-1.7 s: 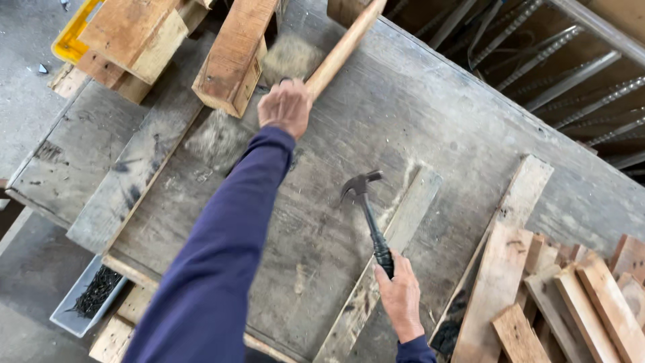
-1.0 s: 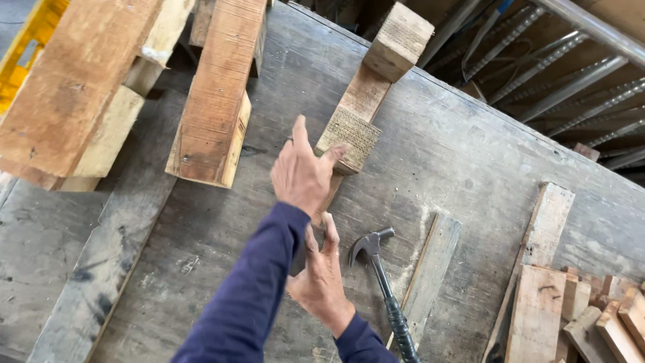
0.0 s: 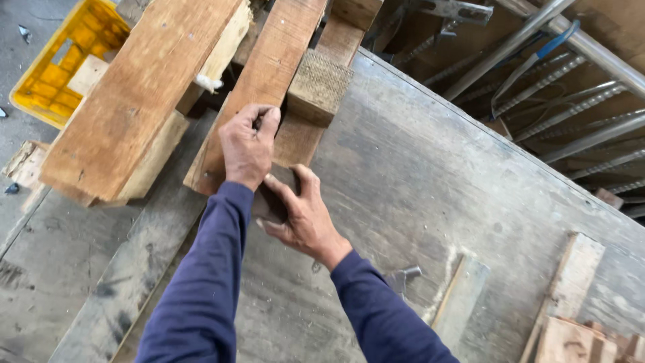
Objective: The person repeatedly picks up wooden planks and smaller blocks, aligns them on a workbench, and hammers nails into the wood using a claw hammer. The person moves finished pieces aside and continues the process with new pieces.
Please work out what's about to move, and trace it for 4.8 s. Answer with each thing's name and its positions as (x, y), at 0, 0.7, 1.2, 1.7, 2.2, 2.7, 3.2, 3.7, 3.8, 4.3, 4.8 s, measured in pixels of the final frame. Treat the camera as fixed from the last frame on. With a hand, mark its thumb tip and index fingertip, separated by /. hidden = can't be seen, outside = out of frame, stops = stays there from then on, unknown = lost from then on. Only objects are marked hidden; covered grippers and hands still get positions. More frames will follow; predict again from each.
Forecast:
plank with blocks nailed on: (317, 91) (300, 122) (300, 122) hidden hidden hidden hidden hidden hidden hidden hidden
left hand: (275, 109)/(275, 109) outside outside outside outside outside outside outside outside outside outside
right hand: (262, 225)/(266, 175) outside outside outside outside/(221, 357) outside outside outside outside outside outside

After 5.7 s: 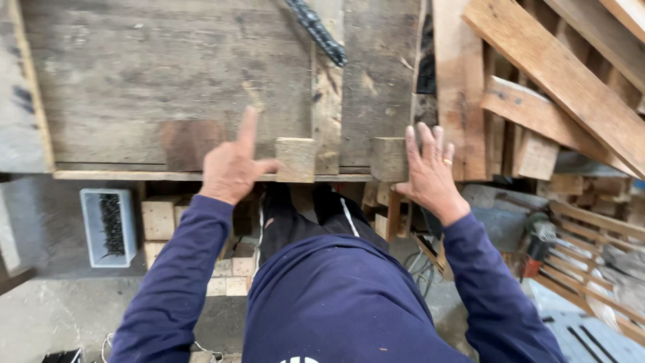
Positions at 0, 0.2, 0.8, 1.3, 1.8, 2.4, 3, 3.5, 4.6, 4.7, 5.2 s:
dark reddish-brown wood block: (192, 144) (192, 144) (179, 153) (172, 148) stops
grey-brown wood block: (393, 158) (402, 158) (402, 158) (402, 158) (402, 158) (391, 160) (387, 156) (391, 162) (418, 147) (421, 145) (414, 166)
long light wooden plank: (564, 81) (564, 81) (564, 81) (564, 81) (564, 81) (564, 81) (564, 81) (564, 81) (379, 144) (349, 156) (296, 160)
handful of dark nails: hidden hidden hidden (173, 204) hidden hidden hidden hidden (309, 168) (281, 179) (238, 196)
left hand: (278, 169)/(241, 109) (200, 145)/(149, 115) (169, 151)/(171, 142) (162, 194)/(177, 195) (260, 185)/(270, 189) (311, 183)/(318, 190) (371, 148)/(365, 150) (371, 175)/(362, 161) (309, 143)/(311, 153) (277, 152)/(283, 161) (229, 171)/(243, 180)
right hand: (393, 184)/(406, 126) (329, 182)/(337, 129) (204, 182)/(194, 120) (218, 191)/(224, 144) (321, 191)/(325, 174) (397, 186)/(402, 137) (370, 159)/(421, 145) (409, 166)/(434, 152) (406, 189)/(430, 159) (441, 183)/(475, 164) (443, 151)/(447, 135)

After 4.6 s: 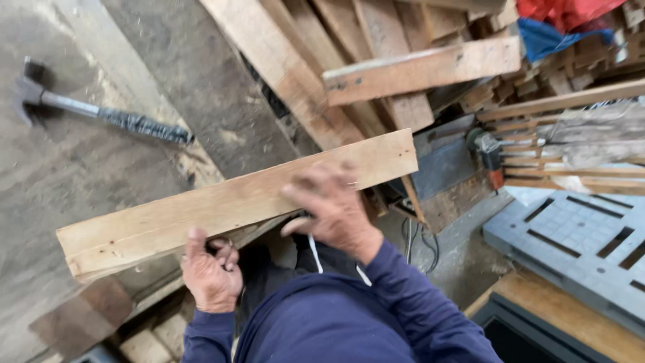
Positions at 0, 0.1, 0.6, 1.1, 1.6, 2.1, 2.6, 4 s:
grey-brown wood block: (289, 174) (289, 172) (307, 185) (320, 195) (305, 198) (306, 198) (304, 186) hidden
long light wooden plank: (242, 202) (224, 227) (190, 253) (185, 256) (202, 249) (202, 249) (195, 252) (186, 253)
handful of dark nails: (212, 248) (194, 273) (172, 308) hidden hidden hidden hidden (194, 245)
left hand: (196, 228)/(206, 233) (173, 254)/(188, 255) (146, 294)/(171, 288) (286, 230)/(250, 197) (295, 220)/(264, 176) (296, 220)/(263, 177) (296, 216)/(265, 175) (176, 225)/(180, 223)
right hand: (296, 220)/(297, 185) (328, 192)/(343, 161) (325, 155)/(322, 138) (324, 196)/(328, 162) (286, 218)/(315, 178) (288, 218)/(314, 178) (288, 216)/(313, 177) (134, 120)/(136, 100)

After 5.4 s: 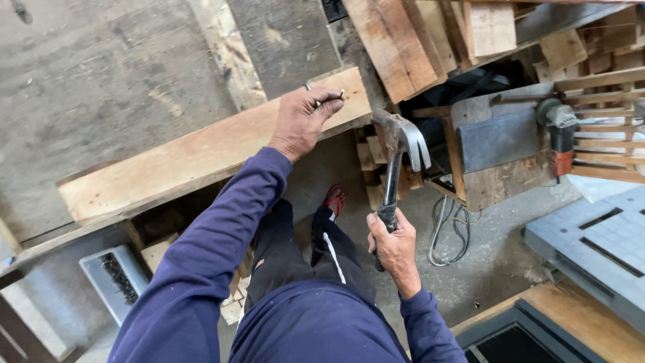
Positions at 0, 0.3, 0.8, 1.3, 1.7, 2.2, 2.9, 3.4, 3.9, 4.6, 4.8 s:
claw hammer with black grip: (392, 182) (397, 183) (392, 164) (428, 174) (404, 187) (388, 165) (414, 139) (405, 152) (384, 163) (380, 161) (369, 156)
long light wooden plank: (217, 148) (217, 148) (217, 148) (217, 148) (217, 148) (209, 154) (205, 157) stops
handful of dark nails: hidden hidden hidden (316, 98) (283, 95) (293, 91) (298, 81) hidden hidden (301, 89) (299, 95)
left hand: (339, 106)/(338, 98) (355, 107)/(354, 99) (356, 113)/(358, 107) (334, 94)/(338, 79) (301, 77)/(298, 77) (306, 72)/(305, 76) (307, 66)/(306, 70) (296, 69)/(298, 63) (292, 60)/(303, 63) (287, 60)/(303, 62) (294, 79)/(304, 66)
right hand: (371, 217)/(374, 219) (378, 218)/(381, 220) (387, 208)/(389, 211) (402, 219)/(392, 218) (388, 227)/(380, 229) (379, 205)/(376, 211) (409, 182)/(404, 189) (407, 185)/(400, 191) (378, 185)/(375, 196) (370, 196)/(366, 203) (362, 187)/(361, 199)

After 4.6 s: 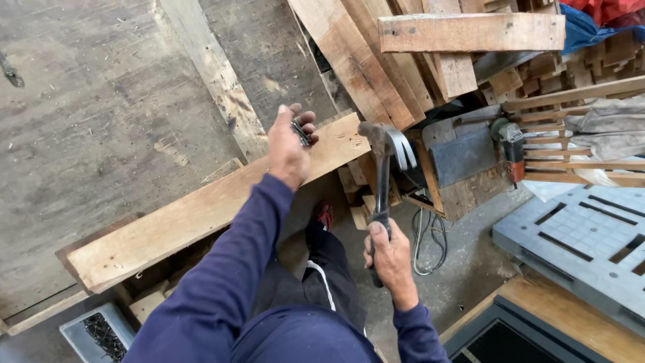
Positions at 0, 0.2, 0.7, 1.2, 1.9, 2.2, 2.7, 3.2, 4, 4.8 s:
claw hammer with black grip: (382, 192) (368, 188) (371, 185) (372, 184) (402, 177) (391, 165) (478, 123) (463, 112) (374, 179) (361, 230)
handful of dark nails: (300, 132) (302, 138) (316, 155) (302, 142) (286, 133) (280, 129) (269, 122) (269, 122) hidden hidden
left hand: (287, 108)/(300, 108) (297, 125)/(303, 113) (303, 142)/(304, 141) (306, 125)/(303, 128) (331, 136)/(328, 128) (320, 133)/(322, 125) (274, 122)/(274, 114) (273, 124)/(273, 115) (268, 127)/(272, 126) (235, 200)/(207, 178)
right hand: (375, 223)/(370, 229) (365, 215)/(363, 225) (374, 212)/(374, 221) (375, 214)/(375, 221) (396, 218)/(392, 219) (401, 214)/(399, 213) (453, 190)/(433, 189) (454, 183)/(438, 184) (390, 216)/(396, 215) (387, 250)/(390, 236)

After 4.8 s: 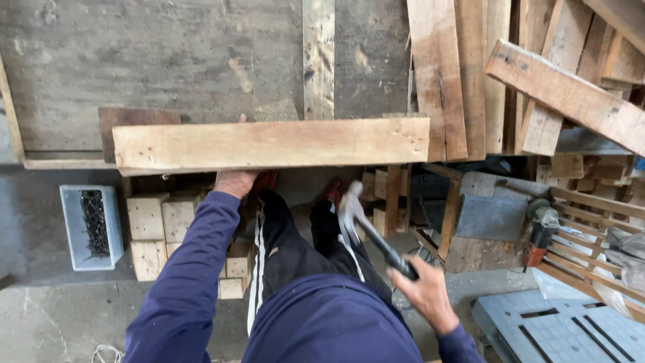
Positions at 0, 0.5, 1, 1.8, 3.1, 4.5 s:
claw hammer with black grip: (375, 236) (319, 49) (327, 64) stops
dark reddish-brown wood block: (133, 119) (133, 119) (133, 119) (129, 120) (63, 122) (63, 122)
pale yellowish wood block: (274, 112) (288, 121) (284, 120) (286, 119) hidden hidden
left hand: (273, 150)/(260, 117) (272, 151)/(279, 120) (260, 182)/(241, 174) (148, 179)/(100, 108) (283, 172)/(274, 113) (263, 147)/(268, 136)
right hand: (390, 266)/(398, 255) (349, 86)/(366, 71) (337, 123)/(339, 123) (286, 161)/(305, 113) (292, 163)/(305, 118) (360, 134)/(363, 121)

